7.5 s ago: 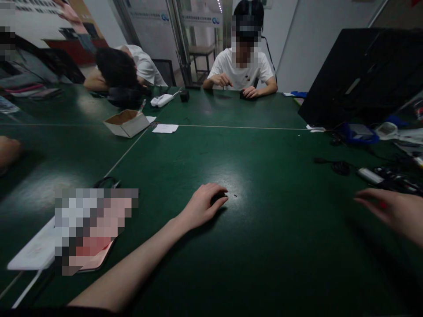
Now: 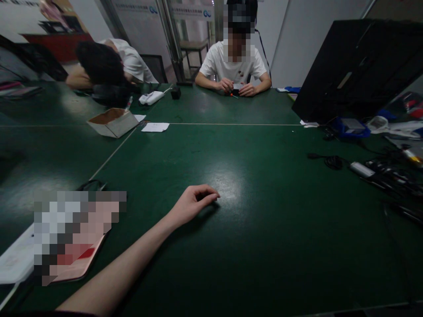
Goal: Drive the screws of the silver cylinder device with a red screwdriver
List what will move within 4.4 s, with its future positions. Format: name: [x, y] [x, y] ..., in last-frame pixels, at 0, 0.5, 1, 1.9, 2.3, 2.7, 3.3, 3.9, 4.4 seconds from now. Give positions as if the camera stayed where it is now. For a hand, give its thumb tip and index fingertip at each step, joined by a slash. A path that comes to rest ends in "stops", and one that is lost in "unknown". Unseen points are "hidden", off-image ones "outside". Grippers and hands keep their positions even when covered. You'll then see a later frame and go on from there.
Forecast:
red-handled screwdriver: hidden hidden [392, 214] hidden hidden hidden [238, 193] [222, 184] [214, 192]
silver and black corded cylinder device: hidden hidden [369, 207] [277, 208] [236, 215] [221, 214] stops
left hand: [217, 196]/[219, 200] [218, 196]/[219, 200] [217, 196]/[219, 200] [217, 196]/[219, 200] [216, 201]/[217, 202] [213, 224]/[211, 213] [215, 225]/[211, 212] [214, 223]/[214, 211] [213, 221]/[211, 214]

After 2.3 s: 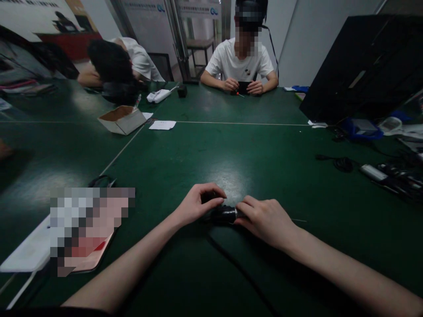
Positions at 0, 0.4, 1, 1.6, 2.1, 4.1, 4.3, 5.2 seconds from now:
red-handled screwdriver: hidden hidden [247, 192] [236, 184] [226, 191] [217, 205] [219, 206] [215, 210]
silver and black corded cylinder device: [243, 215] [228, 213] [228, 212] [227, 213] [226, 213] [224, 215] [224, 215] [229, 214]
left hand: [224, 200]/[224, 201] [220, 223]/[218, 212] [223, 224]/[218, 211] [222, 222]/[221, 210] [221, 220]/[218, 213] [224, 215]/[223, 213] [223, 216]/[222, 213] unknown
right hand: [238, 219]/[239, 212] [218, 218]/[224, 210] [239, 200]/[234, 193] [219, 200]/[226, 172] [215, 208]/[212, 194] [219, 211]/[210, 206] [213, 211]/[210, 206] [211, 219]/[211, 212]

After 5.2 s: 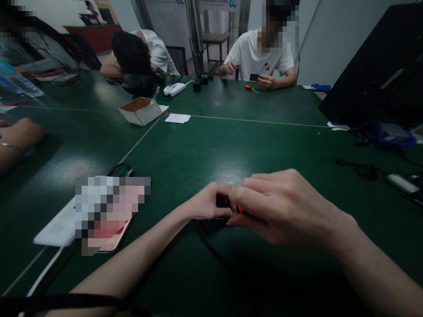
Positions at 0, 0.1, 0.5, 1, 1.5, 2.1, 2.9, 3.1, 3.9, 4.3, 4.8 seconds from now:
red-handled screwdriver: [238, 209] [241, 204] [242, 203] [244, 198] [249, 186] [251, 190] [254, 190] [253, 190] [252, 193] [251, 190] [258, 186]
silver and black corded cylinder device: [243, 212] [243, 212] [241, 211] [241, 207] [246, 206] [247, 205] [249, 204] stops
right hand: [234, 218]/[234, 210] [239, 218]/[235, 206] [243, 208]/[234, 205] [246, 202]/[240, 202] [245, 194]/[241, 185] [245, 194]/[250, 189] [252, 200]/[248, 194] [248, 195]/[251, 192] [245, 197]/[252, 193] [250, 197]/[252, 192] [257, 193]/[252, 189]

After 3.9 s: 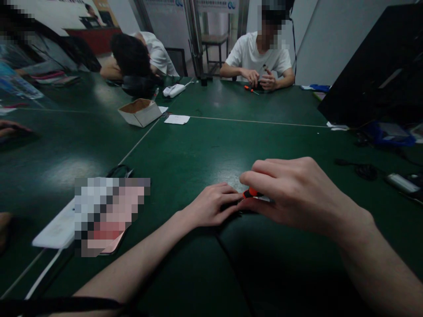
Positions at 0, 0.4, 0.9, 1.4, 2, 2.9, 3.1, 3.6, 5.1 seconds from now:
red-handled screwdriver: [252, 193] [251, 190] [258, 185] [257, 188] [258, 190] [255, 192] [254, 190] [255, 189] [256, 186]
right hand: [245, 197]/[252, 193] [250, 196]/[252, 191] [257, 192]/[252, 188] [259, 196]/[255, 192] [248, 196]/[260, 193] [250, 201]/[255, 196] [252, 195]/[249, 192] [257, 198]/[253, 194] [247, 195]/[246, 182]

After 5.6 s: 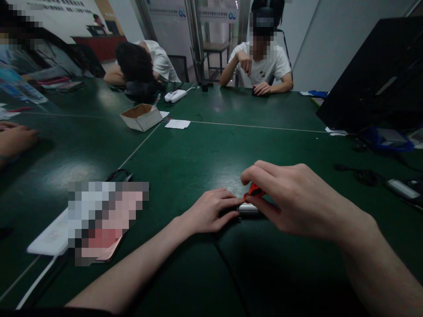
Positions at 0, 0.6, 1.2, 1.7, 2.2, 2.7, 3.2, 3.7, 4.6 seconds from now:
right hand: [252, 198]/[247, 189] [253, 196]/[250, 188] [257, 196]/[251, 189] [253, 202]/[249, 190] [246, 203]/[257, 194] [245, 200]/[251, 191] [254, 201]/[249, 196] [252, 200]/[247, 191] [253, 199]/[244, 193]

